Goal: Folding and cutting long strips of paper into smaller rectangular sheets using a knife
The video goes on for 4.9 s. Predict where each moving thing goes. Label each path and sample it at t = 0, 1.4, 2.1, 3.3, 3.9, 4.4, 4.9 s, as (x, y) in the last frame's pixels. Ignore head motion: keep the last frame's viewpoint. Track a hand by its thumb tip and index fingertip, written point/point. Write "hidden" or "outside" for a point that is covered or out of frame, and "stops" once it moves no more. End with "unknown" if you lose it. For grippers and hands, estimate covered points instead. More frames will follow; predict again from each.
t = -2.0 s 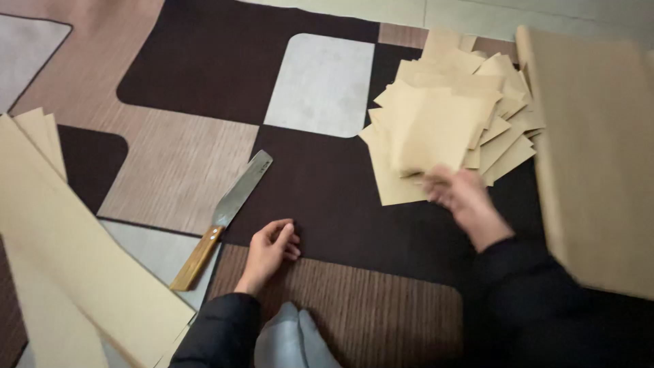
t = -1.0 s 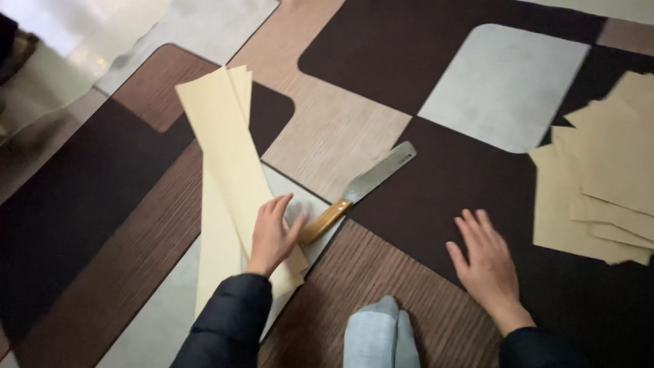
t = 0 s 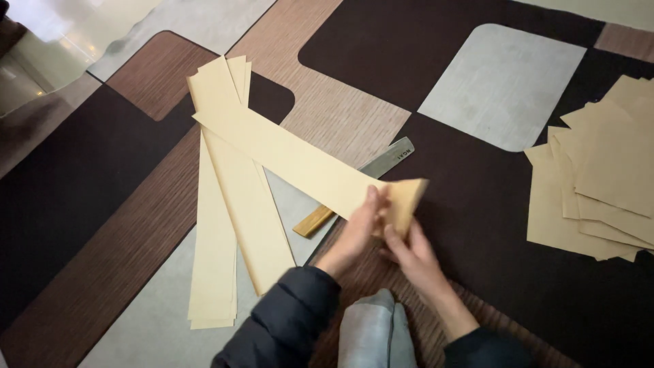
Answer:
tan paper strip: (312, 172) (435, 195) (476, 238) (481, 236) (481, 237) (484, 240) (500, 255)
left hand: (375, 184)/(391, 185) (434, 216)/(448, 201) (476, 261)/(481, 246) (482, 264)/(485, 248) (481, 264)/(486, 247) (482, 262)/(486, 243) (413, 233)/(422, 211)
right hand: (387, 224)/(397, 204) (556, 285)/(549, 283) (556, 284)/(551, 287) (562, 281)/(550, 287) (561, 281)/(549, 285) (564, 285)/(555, 288) (591, 299)/(580, 297)

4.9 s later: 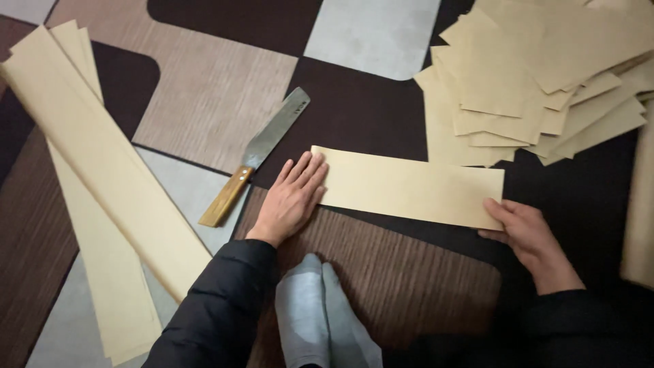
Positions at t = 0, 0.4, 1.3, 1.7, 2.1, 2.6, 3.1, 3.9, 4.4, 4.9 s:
tan paper strip: (407, 188) (405, 188) (404, 189) (405, 193) (406, 193) (406, 192) (416, 201) (415, 254) (400, 244) (422, 224)
left hand: (324, 190)/(328, 165) (313, 176)/(318, 166) (308, 171)/(317, 145) (315, 191)/(325, 159) (312, 188)/(316, 156) (313, 227)/(321, 165) (334, 199)/(321, 167) (376, 189)/(375, 180) (353, 183)/(353, 186) (299, 162)/(294, 149)
right hand: (487, 202)/(479, 203) (487, 202)/(478, 203) (487, 203)/(478, 204) (488, 204)/(479, 204) (488, 204)/(481, 205) (487, 202)/(479, 205) (500, 222)/(501, 222) (402, 233)/(414, 204) (397, 240)/(403, 240) (427, 214)/(424, 223)

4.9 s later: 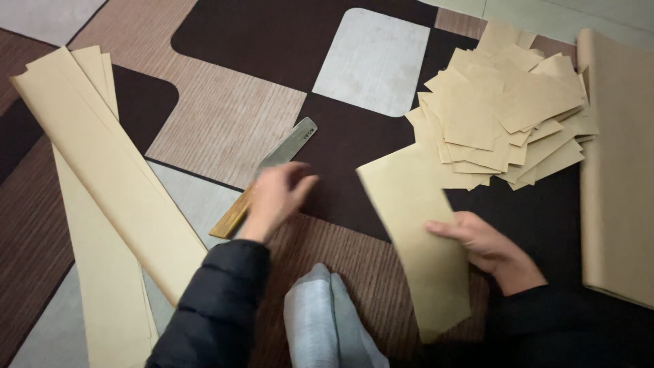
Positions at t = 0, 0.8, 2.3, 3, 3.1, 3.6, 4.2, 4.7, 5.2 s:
knife with wooden handle: (270, 164) (325, 185) (326, 192) (325, 190) (325, 190) (324, 190) (356, 181) (353, 173) (332, 179)
tan paper strip: (421, 235) (471, 212) (477, 198) (477, 196) (476, 196) (477, 195) (437, 203) (435, 208) (447, 206)
left hand: (313, 178)/(307, 167) (310, 210)/(303, 195) (311, 213)/(306, 199) (311, 213)/(304, 197) (311, 214)/(305, 198) (310, 212)/(304, 195) (345, 207)/(336, 187) (341, 200)/(334, 176) (322, 202)/(310, 181)
right hand: (426, 226)/(422, 235) (483, 211)/(464, 219) (490, 206)/(471, 216) (490, 206)/(471, 212) (489, 205)/(471, 212) (490, 204)/(470, 211) (449, 206)/(441, 205) (440, 206)/(440, 213) (463, 210)/(454, 214)

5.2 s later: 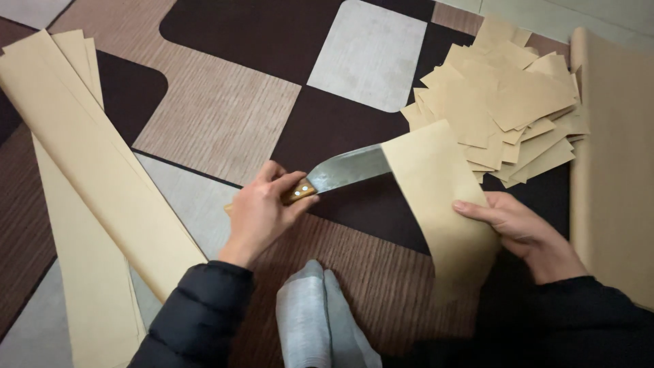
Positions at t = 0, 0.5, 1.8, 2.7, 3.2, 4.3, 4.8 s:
knife with wooden handle: (327, 176) (327, 165) (339, 156) (256, 166) stops
tan paper strip: (441, 204) (443, 192) (426, 200) (423, 221) (411, 199) (361, 192) (365, 193)
left hand: (316, 199)/(305, 178) (313, 191)/(305, 163) (321, 182)/(317, 156) (255, 185)/(241, 175) (362, 175)/(350, 156) (370, 218)/(378, 195) (363, 207)/(369, 189)
right hand: (457, 208)/(448, 212) (457, 199)/(455, 205) (444, 207)/(441, 210) (424, 193)/(433, 207) (411, 177)/(411, 192) (391, 199)/(385, 204) (390, 199)/(388, 205)

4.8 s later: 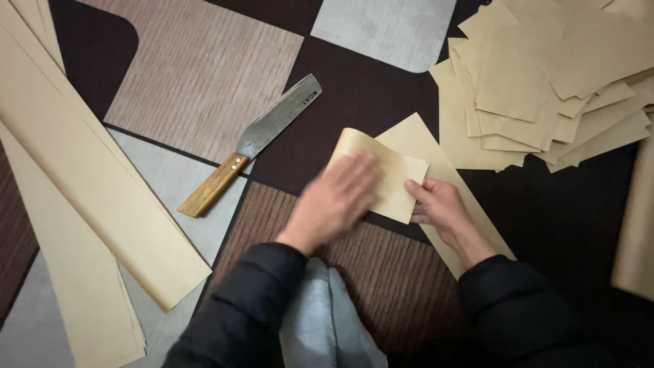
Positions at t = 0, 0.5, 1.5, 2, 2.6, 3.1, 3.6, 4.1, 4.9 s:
tan paper strip: (376, 176) (375, 178) (374, 179) (373, 179) (370, 180) (372, 181) (372, 180) (367, 163) (360, 192)
left hand: (374, 199)/(382, 176) (340, 181)/(346, 147) (340, 182)/(345, 150) (332, 167)/(341, 149) (326, 149)/(339, 131) (334, 175)/(345, 142) (323, 197)/(346, 146) (326, 130)/(327, 134) (338, 149)/(342, 148)
right hand: (405, 181)/(403, 186) (404, 181)/(401, 187) (404, 183)/(400, 189) (404, 183)/(401, 187) (405, 183)/(401, 187) (406, 183)/(403, 187) (406, 183)/(404, 185) (407, 177)/(403, 183) (368, 206)/(370, 209)

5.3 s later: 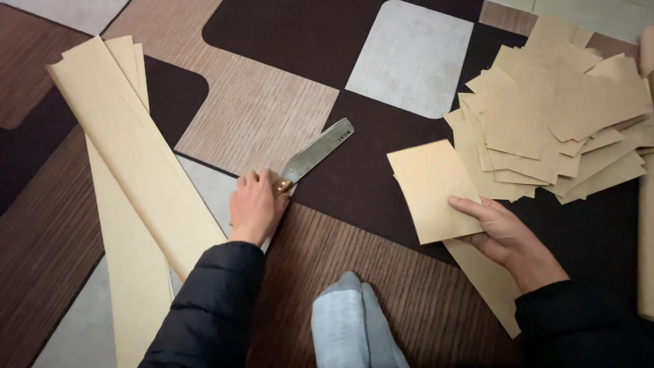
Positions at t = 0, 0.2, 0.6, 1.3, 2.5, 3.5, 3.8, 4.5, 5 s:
knife with wooden handle: (293, 173) (294, 173) (326, 171) (349, 175) (370, 170) (358, 171) (371, 167) (371, 168) (366, 172)
tan paper strip: (435, 191) (437, 187) (475, 174) (486, 175) (429, 190) (450, 185) (434, 187) (434, 191) (437, 197)
left hand: (287, 200)/(267, 176) (285, 200)/(274, 178) (323, 190)/(311, 186) (336, 198)/(326, 185) (362, 194)/(352, 172) (346, 194)/(333, 175) (362, 188)/(351, 169) (364, 189)/(351, 168) (354, 193)/(344, 171)
right hand: (451, 200)/(444, 201) (456, 196)/(447, 196) (490, 190)/(478, 178) (496, 193)/(480, 192) (442, 204)/(440, 203) (468, 201)/(458, 201) (454, 202)/(446, 203) (453, 205)/(442, 205) (459, 212)/(448, 212)

